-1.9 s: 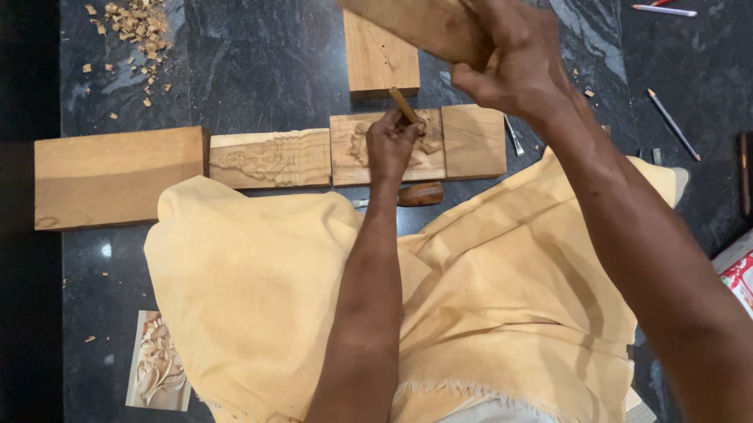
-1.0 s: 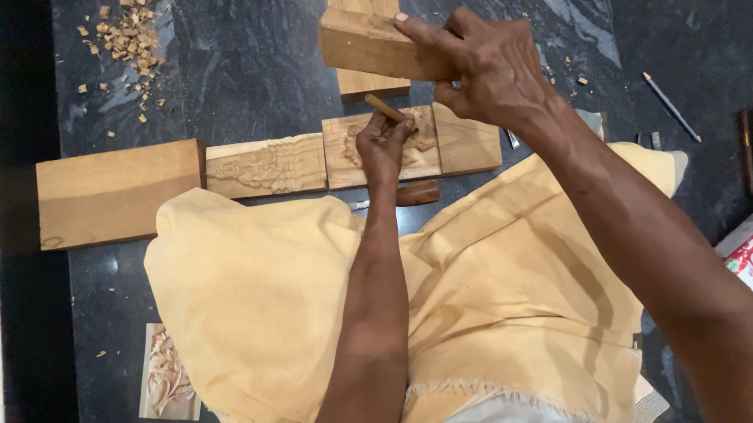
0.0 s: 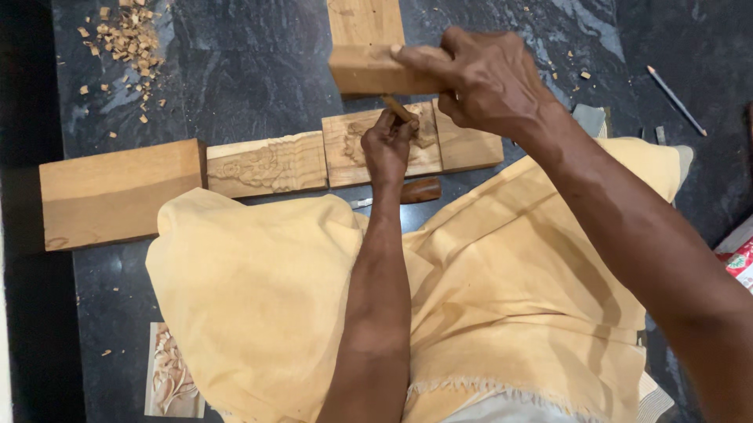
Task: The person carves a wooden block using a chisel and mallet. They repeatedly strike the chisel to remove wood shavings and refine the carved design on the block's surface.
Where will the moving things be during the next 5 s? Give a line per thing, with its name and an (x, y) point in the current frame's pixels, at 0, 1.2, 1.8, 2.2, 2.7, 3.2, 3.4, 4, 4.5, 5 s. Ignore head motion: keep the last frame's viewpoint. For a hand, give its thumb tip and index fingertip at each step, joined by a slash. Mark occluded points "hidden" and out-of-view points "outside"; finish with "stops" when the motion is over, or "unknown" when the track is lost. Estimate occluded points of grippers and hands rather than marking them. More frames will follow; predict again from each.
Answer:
rectangular wooden block mallet: (402, 72) (457, 65) (418, 78) (415, 84) (480, 96) (478, 97) (473, 99) (466, 101) (466, 81) (471, 78)
thin chisel with light wooden handle: (401, 112) (382, 115) (398, 112) (395, 116) (356, 92) (394, 101) (400, 107) (400, 111) (400, 116) (405, 114)
left hand: (414, 123)/(410, 113) (398, 126)/(394, 119) (396, 127)/(399, 116) (393, 130)/(397, 120) (370, 96)/(368, 89) (399, 120)/(401, 112) (404, 128)/(405, 118) (403, 132)/(404, 125) (402, 135)/(406, 126) (405, 136)/(411, 122)
right hand: (443, 92)/(398, 52) (474, 98)/(473, 46) (450, 108)/(429, 58) (445, 117)/(420, 72) (477, 137)/(496, 84) (480, 142)/(492, 89) (476, 142)/(488, 93) (470, 145)/(482, 96) (465, 121)/(485, 68) (469, 113)/(487, 60)

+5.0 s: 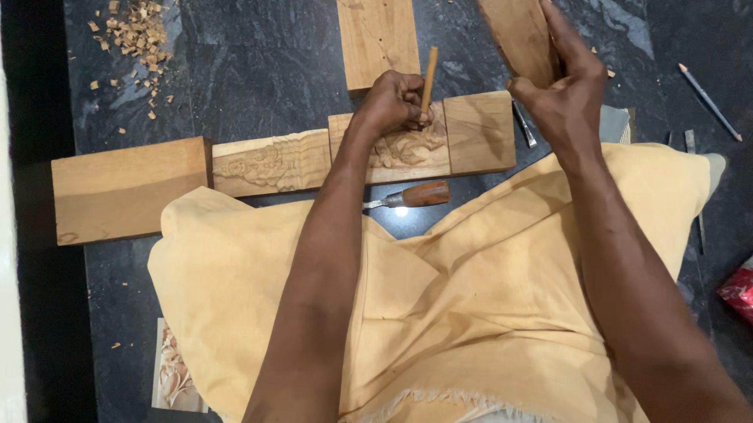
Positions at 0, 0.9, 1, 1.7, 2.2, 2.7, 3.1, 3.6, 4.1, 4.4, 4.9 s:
rectangular wooden block mallet: (520, 33) (519, 23) (498, 37) (532, 26) (508, 42) (521, 40) (519, 44) (519, 45) (516, 31) (513, 34) (516, 38)
thin chisel with light wooden handle: (428, 87) (442, 83) (444, 84) (453, 87) (448, 88) (411, 73) (420, 80) (426, 77) (433, 86) (437, 88) (441, 89)
left hand: (426, 114)/(434, 97) (434, 110)/(446, 86) (437, 110)/(448, 87) (437, 104)/(449, 96) (439, 114)/(455, 99) (420, 96)/(422, 80) (426, 103)/(429, 90) (427, 103)/(431, 93) (430, 112)/(438, 99) stops
right hand: (513, 81)/(545, 7) (519, 79)/(536, 2) (518, 78)/(529, 6) (530, 84)/(554, 4) (526, 97)/(540, 25) (531, 96)/(553, 24) (528, 98)/(551, 27) (525, 100)/(547, 28) (515, 78)/(535, 7) (513, 87)/(525, 16) (506, 90)/(523, 21)

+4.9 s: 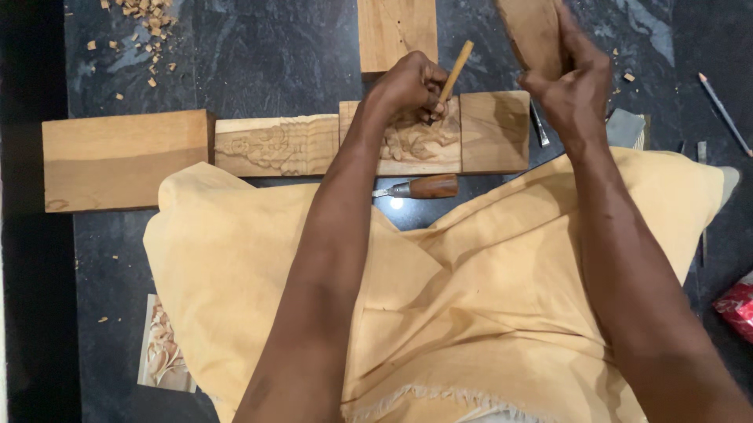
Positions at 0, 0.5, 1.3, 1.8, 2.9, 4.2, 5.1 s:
rectangular wooden block mallet: (534, 29) (496, 42) (523, 48) (514, 55) (514, 43) (459, 46) (531, 49)
thin chisel with light wooden handle: (452, 79) (445, 83) (426, 79) (430, 84) (439, 91) (427, 93) (423, 93)
left hand: (441, 104)/(451, 90) (440, 105)/(450, 95) (428, 102)/(432, 92) (428, 107)/(433, 99) (433, 115)/(440, 102) (427, 119)/(433, 108) (423, 115)/(429, 104)
right hand: (519, 83)/(543, 12) (519, 85)/(528, 21) (526, 99)/(552, 38) (518, 105)/(541, 46) (515, 89)/(526, 28) (493, 79)/(491, 23) (523, 88)/(553, 33)

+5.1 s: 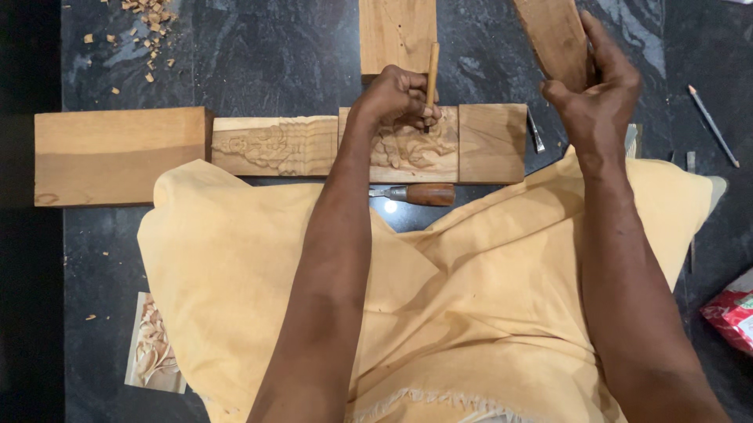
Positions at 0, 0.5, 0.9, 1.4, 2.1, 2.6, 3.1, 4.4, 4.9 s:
rectangular wooden block mallet: (557, 34) (557, 36) (501, 31) (544, 26) (537, 24) (483, 23) (509, 82) (497, 87) (497, 87)
thin chisel with light wooden handle: (431, 86) (435, 87) (439, 91) (420, 72) (433, 81) (438, 84) (393, 55) (440, 91) (443, 95)
left hand: (430, 110)/(437, 98) (431, 109)/(440, 100) (434, 116)/(444, 103) (423, 95)/(431, 79) (431, 109)/(440, 96) (440, 113)/(445, 102) (411, 71)/(410, 60) (436, 110)/(441, 107) (436, 117)/(443, 110)
right hand: (545, 80)/(584, 16) (545, 84)/(584, 21) (529, 86)/(537, 24) (547, 77)/(583, 7) (538, 76)/(575, 2) (522, 75)/(517, 7) (515, 126)/(530, 77) (502, 131)/(522, 85) (501, 132)/(520, 86)

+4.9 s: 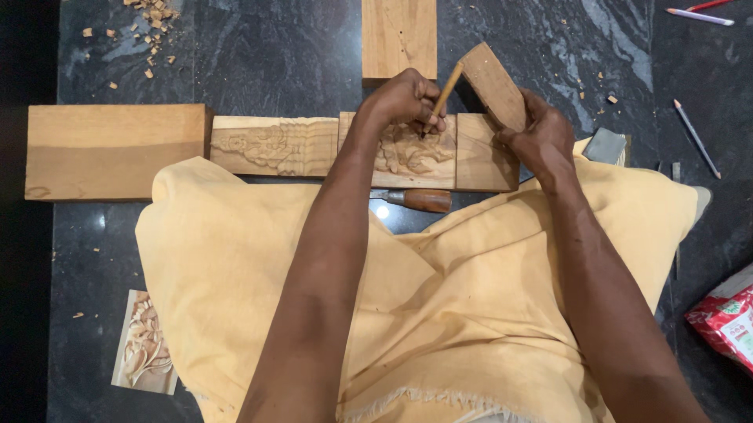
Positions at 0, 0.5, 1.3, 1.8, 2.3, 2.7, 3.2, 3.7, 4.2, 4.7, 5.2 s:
rectangular wooden block mallet: (498, 92) (531, 68) (555, 55) (547, 60) (555, 55) (551, 54) (536, 66) (539, 68) (547, 64) (545, 65) (535, 71)
thin chisel with light wooden handle: (442, 98) (450, 102) (446, 96) (454, 102) (450, 92) (450, 97) (457, 104) (461, 107) (462, 106) (425, 61) (433, 89)
left hand: (435, 120)/(443, 113) (440, 125)/(448, 116) (440, 121)/(447, 113) (446, 120)/(452, 116) (447, 115)/(451, 107) (443, 119)/(450, 112) (446, 123)/(458, 116) (448, 120)/(458, 114) (450, 119)/(459, 115) (426, 85)/(432, 73) (432, 110)/(440, 100)
right hand: (501, 136)/(521, 91) (513, 125)/(550, 71) (535, 114)/(587, 57) (530, 119)/(580, 59) (536, 113)/(588, 57) (533, 115)/(587, 55) (523, 127)/(570, 63) (524, 126)/(571, 69) (527, 125)/(572, 67) (531, 124)/(574, 68) (524, 126)/(568, 69)

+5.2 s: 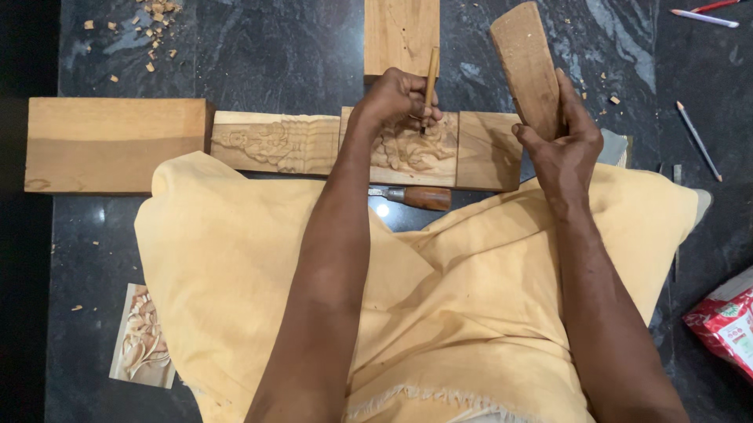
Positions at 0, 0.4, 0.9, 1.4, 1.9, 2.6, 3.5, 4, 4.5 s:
rectangular wooden block mallet: (528, 73) (526, 74) (526, 69) (527, 69) (530, 44) (572, 51) (541, 58) (487, 82) (556, 58)
thin chisel with light wooden handle: (429, 89) (431, 91) (433, 89) (435, 92) (443, 97) (418, 74) (432, 96) (438, 113) (396, 77)
left hand: (428, 110)/(436, 100) (428, 110)/(437, 103) (431, 110)/(439, 104) (432, 110)/(443, 102) (443, 124)/(443, 117) (420, 97)/(426, 85) (431, 116)/(436, 110) (431, 124)/(438, 120) (405, 94)/(412, 81)
right hand: (517, 126)/(560, 72) (516, 127)/(556, 73) (515, 127)/(557, 70) (515, 126)/(559, 69) (526, 106)/(564, 44) (553, 111)/(606, 52) (532, 113)/(582, 54) (513, 131)/(526, 70) (535, 121)/(594, 58)

